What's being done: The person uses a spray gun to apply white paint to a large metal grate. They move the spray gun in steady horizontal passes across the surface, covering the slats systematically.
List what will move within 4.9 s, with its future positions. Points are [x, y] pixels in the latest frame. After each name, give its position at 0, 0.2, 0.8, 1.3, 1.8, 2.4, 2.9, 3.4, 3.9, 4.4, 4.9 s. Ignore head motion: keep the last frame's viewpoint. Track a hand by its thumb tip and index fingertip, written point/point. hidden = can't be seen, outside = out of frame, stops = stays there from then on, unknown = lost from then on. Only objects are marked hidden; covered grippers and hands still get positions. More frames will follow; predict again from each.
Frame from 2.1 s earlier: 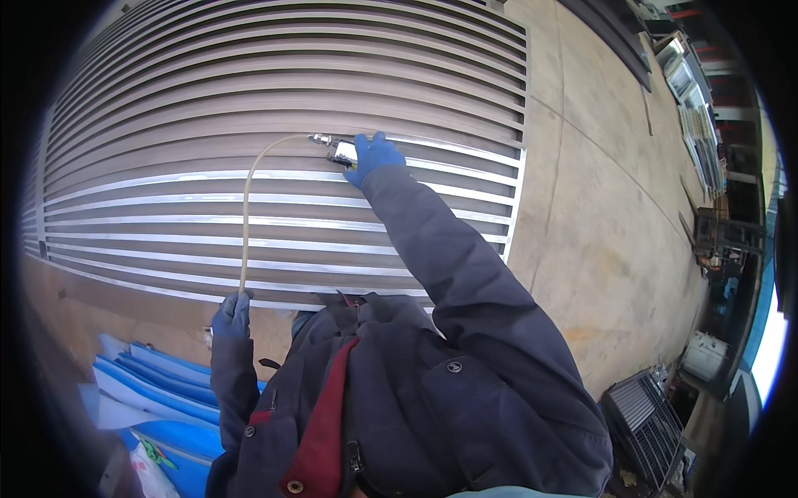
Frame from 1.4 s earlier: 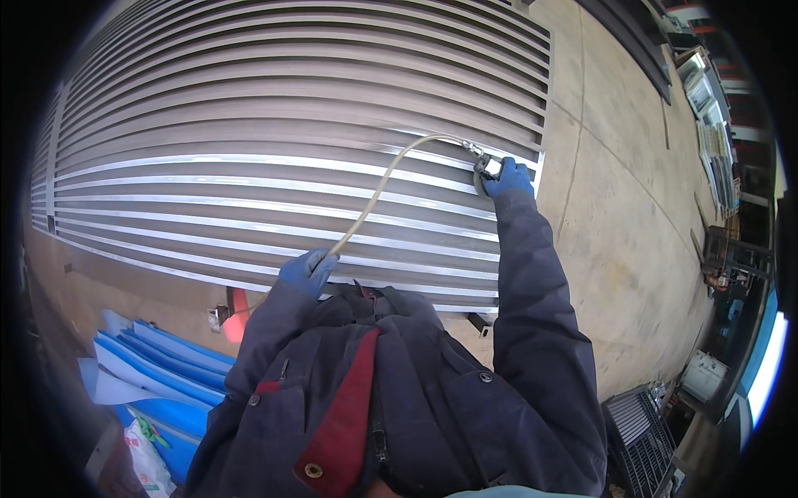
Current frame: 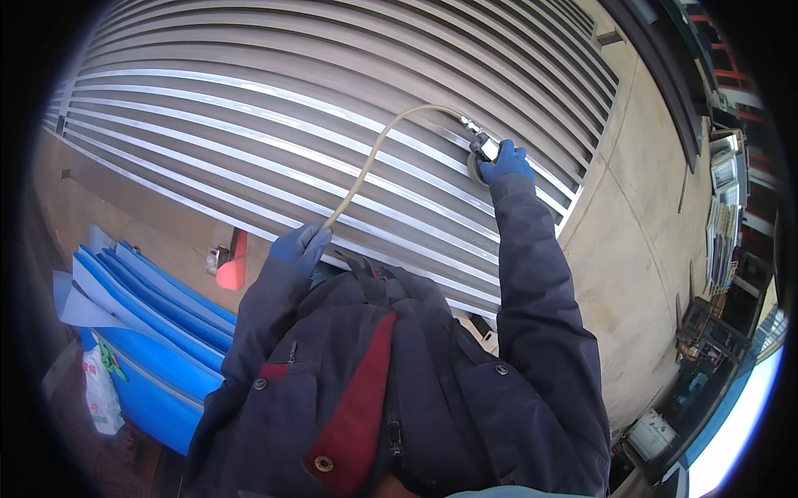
silver and black pneumatic hand tool: [485, 149] [480, 148] [473, 146] [504, 165] [470, 147] [545, 197] [533, 184] [534, 184] [529, 177] [532, 176] [554, 188]
yellowish air hose: [377, 146] [367, 145] [366, 138] [413, 144] [374, 126] [473, 173] [453, 164] [452, 161] [448, 152] [448, 161] [477, 184]
left hand: [326, 234]/[326, 238] [324, 233]/[322, 240] [329, 236]/[325, 242] [359, 233]/[354, 238] [326, 230]/[325, 235] [406, 231]/[395, 230] [397, 231]/[387, 231] [393, 224]/[382, 230] [383, 225]/[375, 228] [360, 234]/[355, 231] [401, 230]/[393, 227]
right hand: [480, 158]/[502, 150] [472, 158]/[494, 151] [466, 155]/[489, 149] [498, 174]/[520, 170] [466, 160]/[489, 151] [539, 203]/[557, 199] [525, 194]/[546, 185] [525, 190]/[545, 186] [521, 185]/[540, 183] [529, 187]/[545, 171] [551, 197]/[564, 183]

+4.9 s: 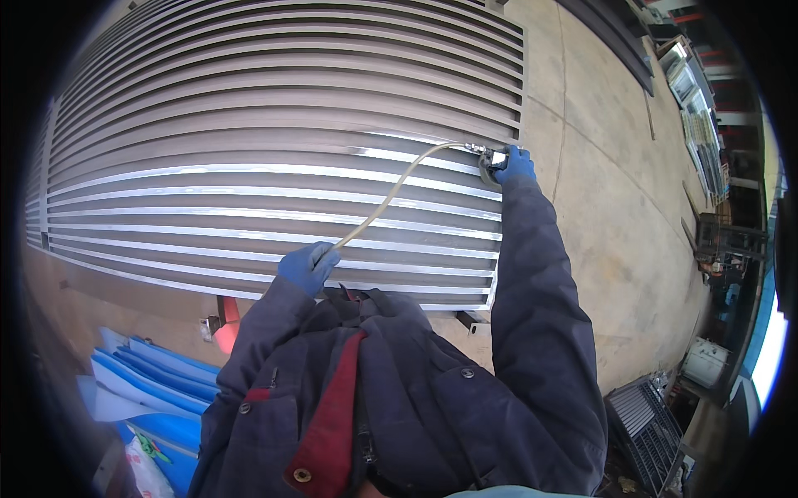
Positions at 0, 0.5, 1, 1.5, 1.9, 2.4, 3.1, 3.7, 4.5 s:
silver and black pneumatic hand tool: [495, 161] [480, 163] [467, 153] [450, 163] [497, 158] [493, 152] [507, 156] [500, 152] [501, 150]
yellowish air hose: [397, 187] [386, 198] [359, 178] [347, 165] [396, 153] [387, 157] [356, 218] [336, 130] [346, 119]
left hand: [337, 254]/[333, 254] [333, 284]/[327, 284] [311, 253]/[309, 255] [298, 246]/[298, 252] [326, 230]/[320, 226] [293, 261]/[301, 269] [270, 311]/[264, 314] [275, 274]/[286, 276] [282, 272]/[290, 276]
right hand: [495, 171]/[504, 152] [484, 175]/[489, 153] [459, 167]/[481, 149] [440, 176]/[468, 155] [488, 169]/[511, 156] [481, 159]/[505, 149] [494, 161]/[511, 146] [486, 160]/[510, 155] [494, 160]/[514, 154]

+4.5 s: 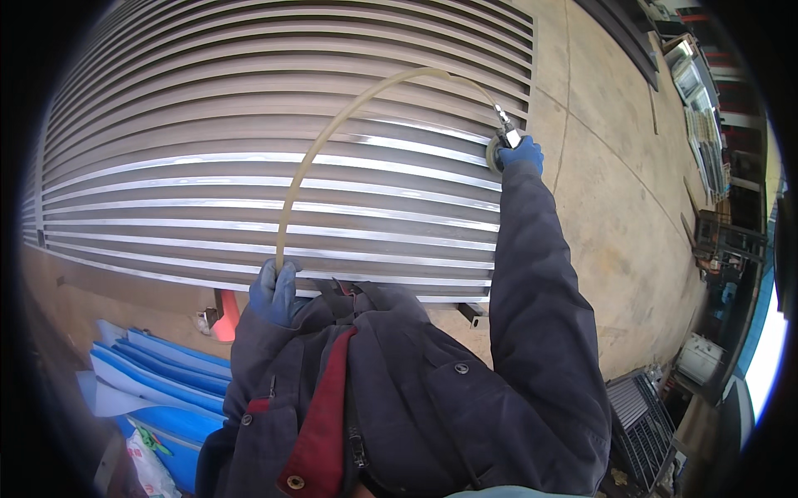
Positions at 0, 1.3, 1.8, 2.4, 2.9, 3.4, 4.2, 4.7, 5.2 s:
silver and black pneumatic hand tool: [509, 141] [466, 132] [485, 136] [406, 107] [391, 114] [468, 126] [454, 117] [436, 115] [428, 121]
yellowish air hose: [353, 106] [281, 74] [318, 91] [203, 99] [199, 77] [308, 88] [297, 64] [263, 70] [256, 64]
left hand: [286, 265]/[294, 269] [263, 256]/[274, 259] [277, 259]/[286, 262] [245, 269]/[256, 268] [236, 256]/[248, 260] [259, 263]/[269, 266] [253, 264]/[264, 267] [230, 247]/[241, 251] [243, 243]/[254, 247]
right hand: [501, 150]/[521, 144] [460, 141]/[483, 137] [477, 144]/[500, 140] [398, 116]/[426, 111] [388, 125]/[413, 117] [460, 134]/[482, 133] [448, 127]/[470, 127] [427, 120]/[454, 123] [421, 129]/[449, 129]

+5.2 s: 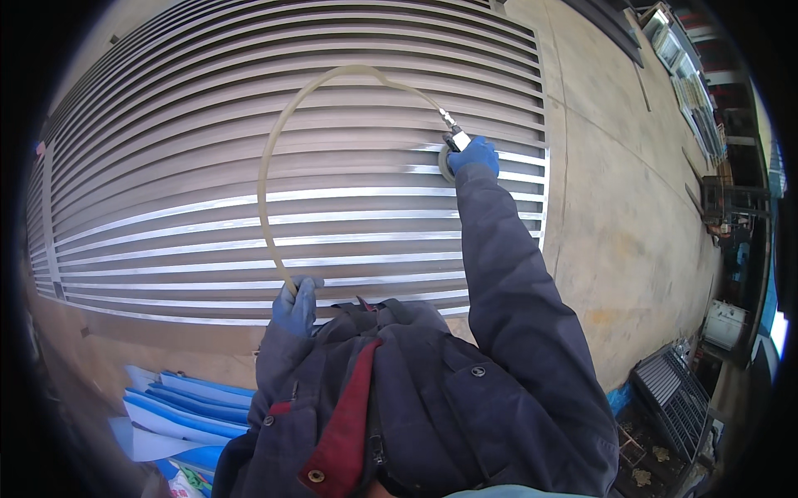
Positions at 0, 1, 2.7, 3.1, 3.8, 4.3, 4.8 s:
silver and black pneumatic hand tool: [456, 143] [490, 143] [509, 150] [494, 148] [361, 149] [392, 150] [388, 148]
yellowish air hose: [294, 102] [340, 95] [365, 125] [309, 119] [140, 197] [173, 172] [192, 181]
left hand: [308, 281]/[318, 283] [319, 274]/[330, 277] [326, 285]/[338, 289] [310, 282]/[322, 285] [242, 310]/[257, 310] [257, 306]/[272, 307] [279, 317]/[295, 317]
right hand: [451, 152]/[476, 148] [485, 151]/[505, 151] [505, 155]/[524, 152] [489, 160]/[506, 148] [367, 163]/[369, 134] [386, 168]/[408, 139] [381, 164]/[398, 136]

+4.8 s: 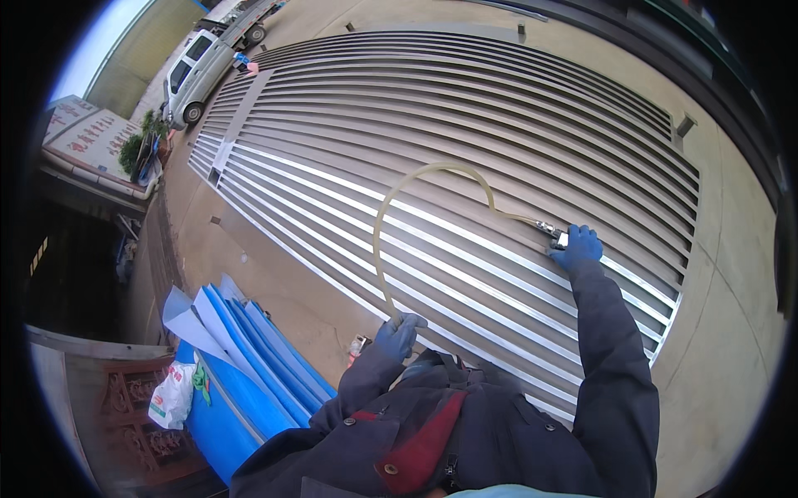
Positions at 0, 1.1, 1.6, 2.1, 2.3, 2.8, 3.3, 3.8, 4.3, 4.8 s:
silver and black pneumatic hand tool: [560, 240] [463, 201] [573, 241] [557, 236] [507, 213] [533, 217] [572, 238] [458, 200] [590, 244] [483, 220]
yellowish air hose: [408, 178] [309, 159] [412, 157] [390, 157] [342, 153] [375, 144] [422, 153] [307, 152] [441, 160] [330, 144]
left hand: [411, 315]/[421, 324] [342, 284]/[352, 293] [392, 293]/[402, 303] [380, 285]/[390, 295] [359, 283]/[368, 291] [371, 282]/[379, 291] [387, 283]/[394, 293] [347, 280]/[356, 289] [389, 282]/[395, 291] [359, 276]/[369, 286]
right hand: [549, 250]/[571, 234] [465, 211]/[472, 195] [569, 250]/[581, 235] [551, 245]/[564, 231] [501, 221]/[515, 209] [528, 223]/[543, 215] [562, 241]/[581, 236] [458, 208]/[471, 196] [581, 247]/[597, 246] [482, 227]/[495, 214]

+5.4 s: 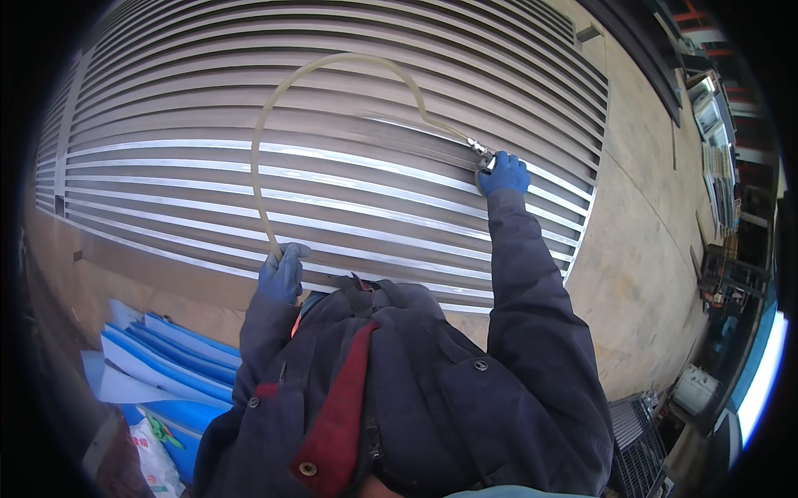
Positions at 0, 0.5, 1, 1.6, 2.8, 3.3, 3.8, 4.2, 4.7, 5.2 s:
silver and black pneumatic hand tool: [487, 163] [424, 146] [346, 132] [496, 155] [495, 165] [359, 134] [441, 133] [456, 132] [335, 122] [502, 150]
yellowish air hose: [298, 73] [205, 102] [137, 142] [312, 95] [311, 90] [145, 138] [235, 68] [257, 72] [133, 130] [323, 72]
left hand: [293, 247]/[305, 253] [271, 256]/[284, 262] [245, 267]/[259, 270] [295, 260]/[307, 264] [298, 255]/[309, 260] [252, 265]/[267, 268] [276, 244]/[290, 252] [287, 251]/[299, 257] [237, 268]/[251, 271] [296, 244]/[308, 251]
right hand: [479, 167]/[496, 160] [419, 152]/[435, 138] [348, 138]/[358, 120] [485, 156]/[501, 151] [487, 165]/[504, 161] [358, 145]/[370, 125] [434, 139]/[455, 128] [446, 136]/[470, 130] [341, 128]/[350, 112] [492, 151]/[511, 148]

